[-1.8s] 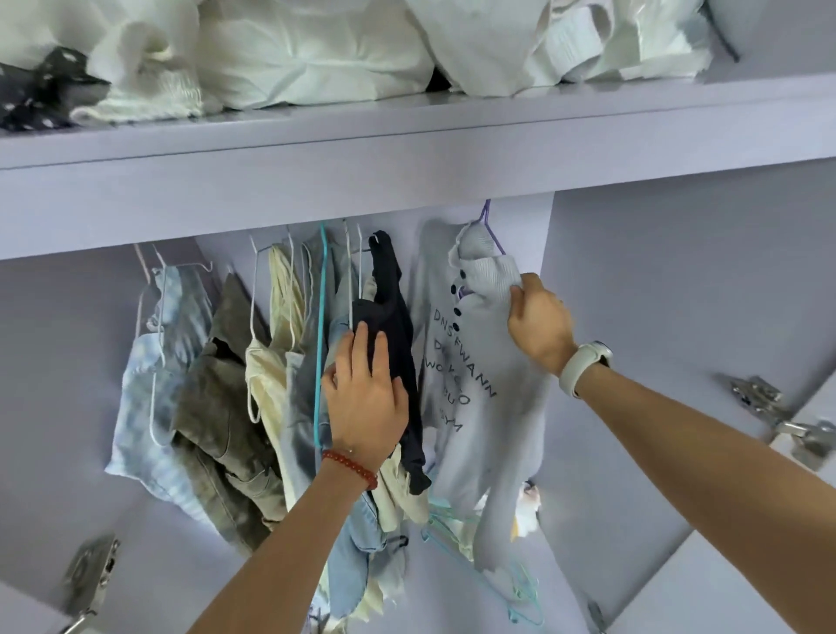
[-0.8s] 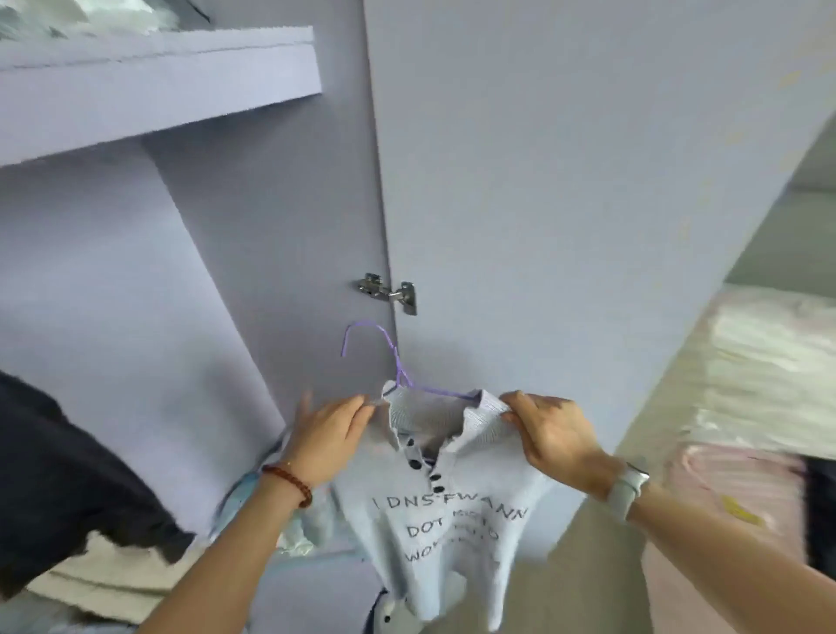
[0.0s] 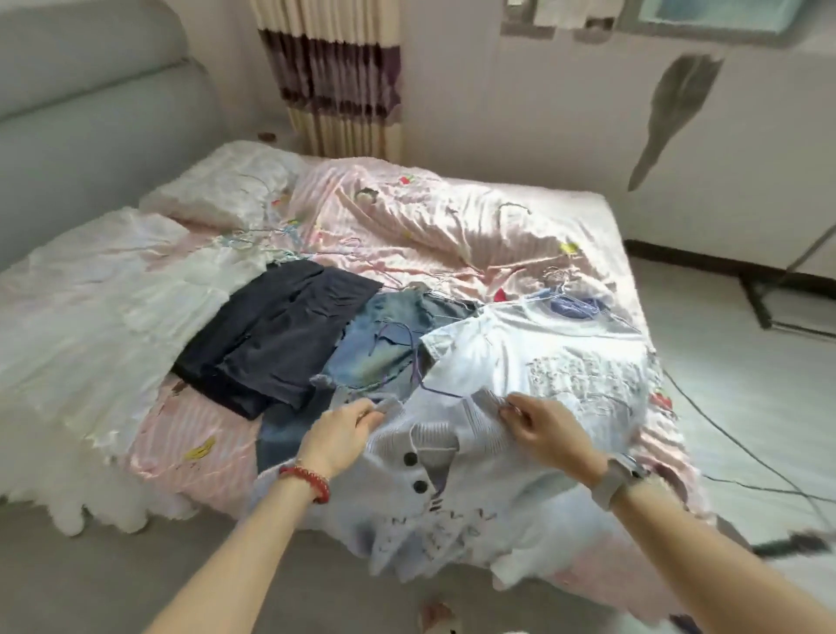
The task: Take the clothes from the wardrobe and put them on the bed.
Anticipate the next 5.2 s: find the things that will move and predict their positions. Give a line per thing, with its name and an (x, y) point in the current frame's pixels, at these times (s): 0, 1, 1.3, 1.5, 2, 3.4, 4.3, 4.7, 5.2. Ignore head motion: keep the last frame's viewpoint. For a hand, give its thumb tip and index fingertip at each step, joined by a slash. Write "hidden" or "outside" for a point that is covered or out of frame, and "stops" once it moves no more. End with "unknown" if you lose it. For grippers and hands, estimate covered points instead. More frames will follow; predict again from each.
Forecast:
grey lettered sweater on purple hanger: (438, 503) (553, 414) (546, 427) (543, 441) (564, 387) hidden hidden hidden hidden
left hand: (381, 411)/(378, 426) (545, 287)/(547, 288) (527, 306)/(526, 283) (514, 333)/(505, 329) (523, 271)/(518, 266) unknown
right hand: (505, 411)/(511, 423) (637, 306)/(634, 295) (620, 323)/(623, 317) (611, 344)/(618, 330) (641, 289)/(638, 281) outside unknown

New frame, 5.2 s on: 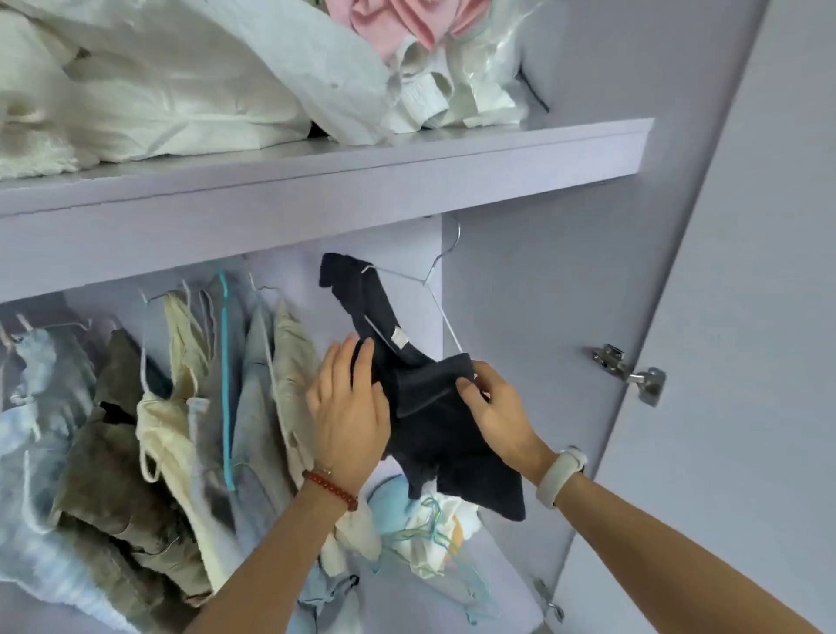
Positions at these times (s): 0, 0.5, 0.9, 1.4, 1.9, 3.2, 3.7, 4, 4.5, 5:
black collared top on hanger: (438, 425) outside outside hidden hidden hidden hidden hidden hidden hidden
beige trousers on wire hanger: (300, 392) (300, 392) (300, 392) (300, 392) (300, 392) (300, 392) (300, 392) (300, 392) (300, 392) (363, 399)
left hand: (371, 389)/(368, 346) (740, 604)/(738, 625) outside unknown
right hand: (453, 374)/(449, 366) outside unknown

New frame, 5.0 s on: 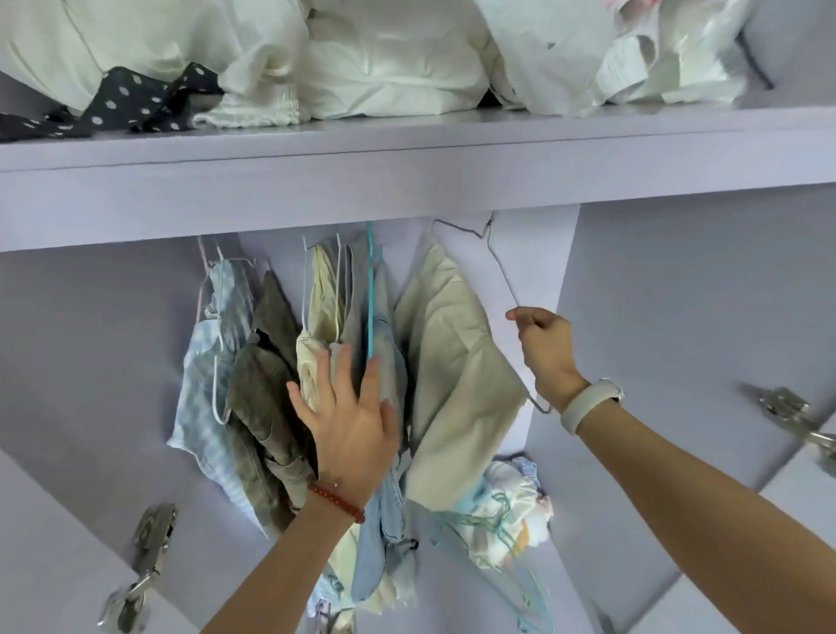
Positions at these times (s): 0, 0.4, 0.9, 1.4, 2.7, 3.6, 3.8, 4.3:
beige trousers on wire hanger: (455, 379) (583, 563) outside hidden hidden hidden hidden hidden
left hand: (377, 407)/(373, 370) (542, 445)/(537, 396) outside unknown
right hand: (523, 320)/(502, 315) (720, 522)/(756, 588) unknown

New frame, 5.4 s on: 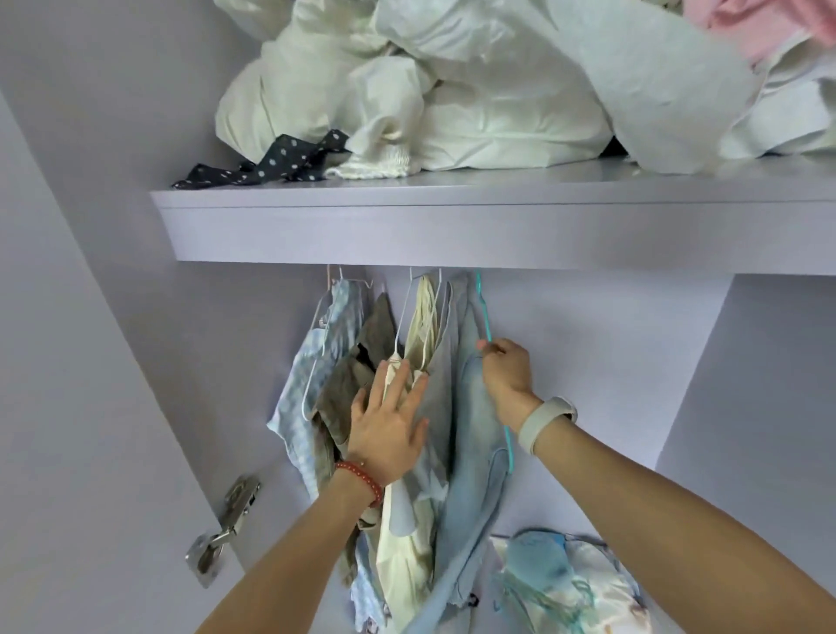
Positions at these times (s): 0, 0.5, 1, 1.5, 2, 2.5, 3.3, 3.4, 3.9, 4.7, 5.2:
light blue jeans on teal hanger: (473, 451) (504, 451) outside hidden hidden hidden hidden hidden hidden hidden hidden
left hand: (422, 415)/(421, 367) (426, 418)/(424, 372) (630, 596)/(633, 546) unknown
right hand: (485, 344)/(471, 353) (559, 386)/(541, 383) outside unknown

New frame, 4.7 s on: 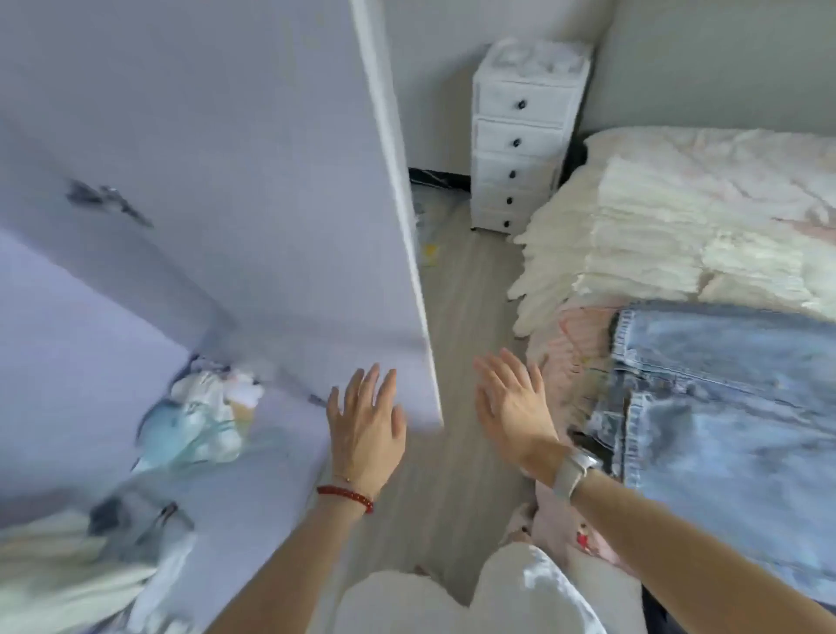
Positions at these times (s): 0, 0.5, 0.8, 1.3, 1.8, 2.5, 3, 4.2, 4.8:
grey printed T-shirt on white hanger: outside outside outside outside outside (289, 540) (595, 625) outside outside
left hand: (393, 420)/(391, 385) outside outside outside outside (252, 457)/(268, 462) (559, 490)/(566, 503) outside outside
right hand: (476, 387)/(472, 354) outside outside outside outside (395, 466)/(391, 448) outside outside outside

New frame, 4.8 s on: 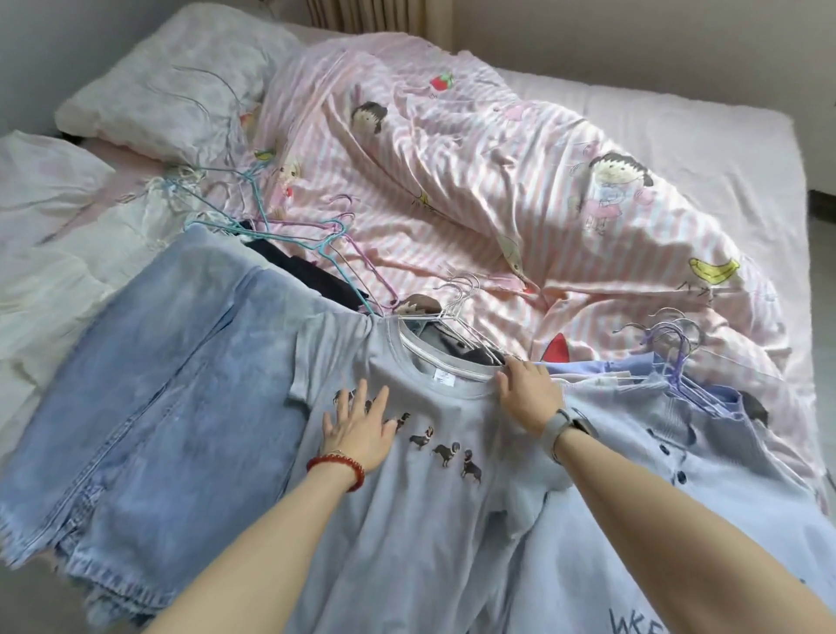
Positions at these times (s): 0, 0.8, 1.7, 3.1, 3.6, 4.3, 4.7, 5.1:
grey printed T-shirt on white hanger: (411, 490) (384, 516) (384, 516) (384, 516) (384, 516) (384, 516) (384, 516) hidden
left hand: (391, 416)/(383, 382) outside unknown
right hand: (501, 370)/(507, 370) (163, 467)/(176, 408) unknown

